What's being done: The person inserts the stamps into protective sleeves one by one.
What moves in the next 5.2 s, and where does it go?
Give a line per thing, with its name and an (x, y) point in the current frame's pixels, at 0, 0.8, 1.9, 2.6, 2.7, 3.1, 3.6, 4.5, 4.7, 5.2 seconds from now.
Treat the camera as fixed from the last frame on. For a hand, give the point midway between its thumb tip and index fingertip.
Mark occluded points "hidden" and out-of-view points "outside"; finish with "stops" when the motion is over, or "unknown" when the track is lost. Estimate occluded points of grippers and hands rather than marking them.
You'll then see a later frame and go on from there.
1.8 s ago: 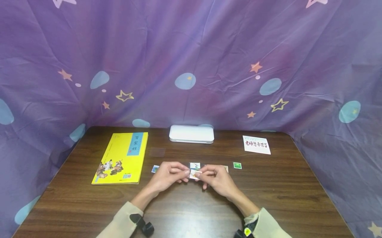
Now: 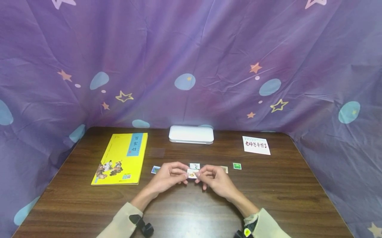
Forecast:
white stamp with orange picture: (193, 174) (192, 173) (190, 176) (190, 176) (190, 176) (189, 176) (189, 176) (177, 166) stops
clear plastic sleeve: (189, 174) (190, 173) (190, 176) (189, 176) (189, 176) (189, 176) (188, 176) (177, 166) stops
left hand: (194, 171) (193, 169) (195, 171) (195, 172) (195, 173) (195, 172) (194, 173) (181, 163) stops
right hand: (201, 174) (202, 172) (201, 175) (200, 176) (200, 176) (201, 174) (199, 174) (187, 162) stops

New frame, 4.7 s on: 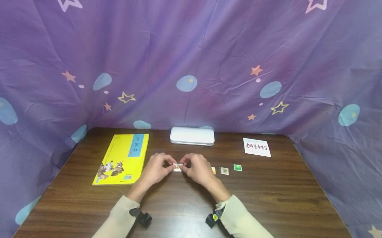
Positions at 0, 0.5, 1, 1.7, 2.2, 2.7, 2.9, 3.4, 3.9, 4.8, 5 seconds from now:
blue stamp with white border: (158, 170) (158, 170) (158, 170) (158, 170) (158, 173) (161, 170) (162, 167) (177, 166) (198, 169) stops
clear plastic sleeve: (158, 151) (158, 151) (158, 151) (158, 151) (158, 153) (158, 153) (159, 153) (170, 159) (182, 169) (185, 175) (186, 175)
left hand: (181, 164) (182, 164) (180, 161) (165, 151) (165, 151) (165, 151) (168, 150) (178, 156) (189, 168) (192, 175) (192, 175)
right hand: (186, 164) (186, 165) (186, 165) (168, 170) (166, 173) (166, 170) (168, 167) (182, 167) (201, 170) stops

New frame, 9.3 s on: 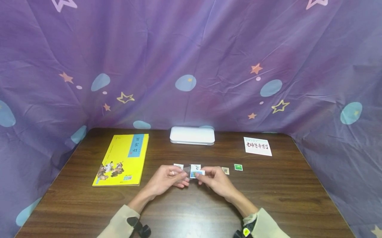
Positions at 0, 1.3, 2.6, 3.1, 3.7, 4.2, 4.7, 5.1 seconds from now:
blue stamp with white border: (198, 174) (193, 174) (190, 175) (187, 176) (187, 176) (186, 176) (188, 175) (182, 173)
left hand: (193, 173) (193, 177) (192, 175) (193, 174) (194, 175) (194, 175) (194, 174) (186, 168)

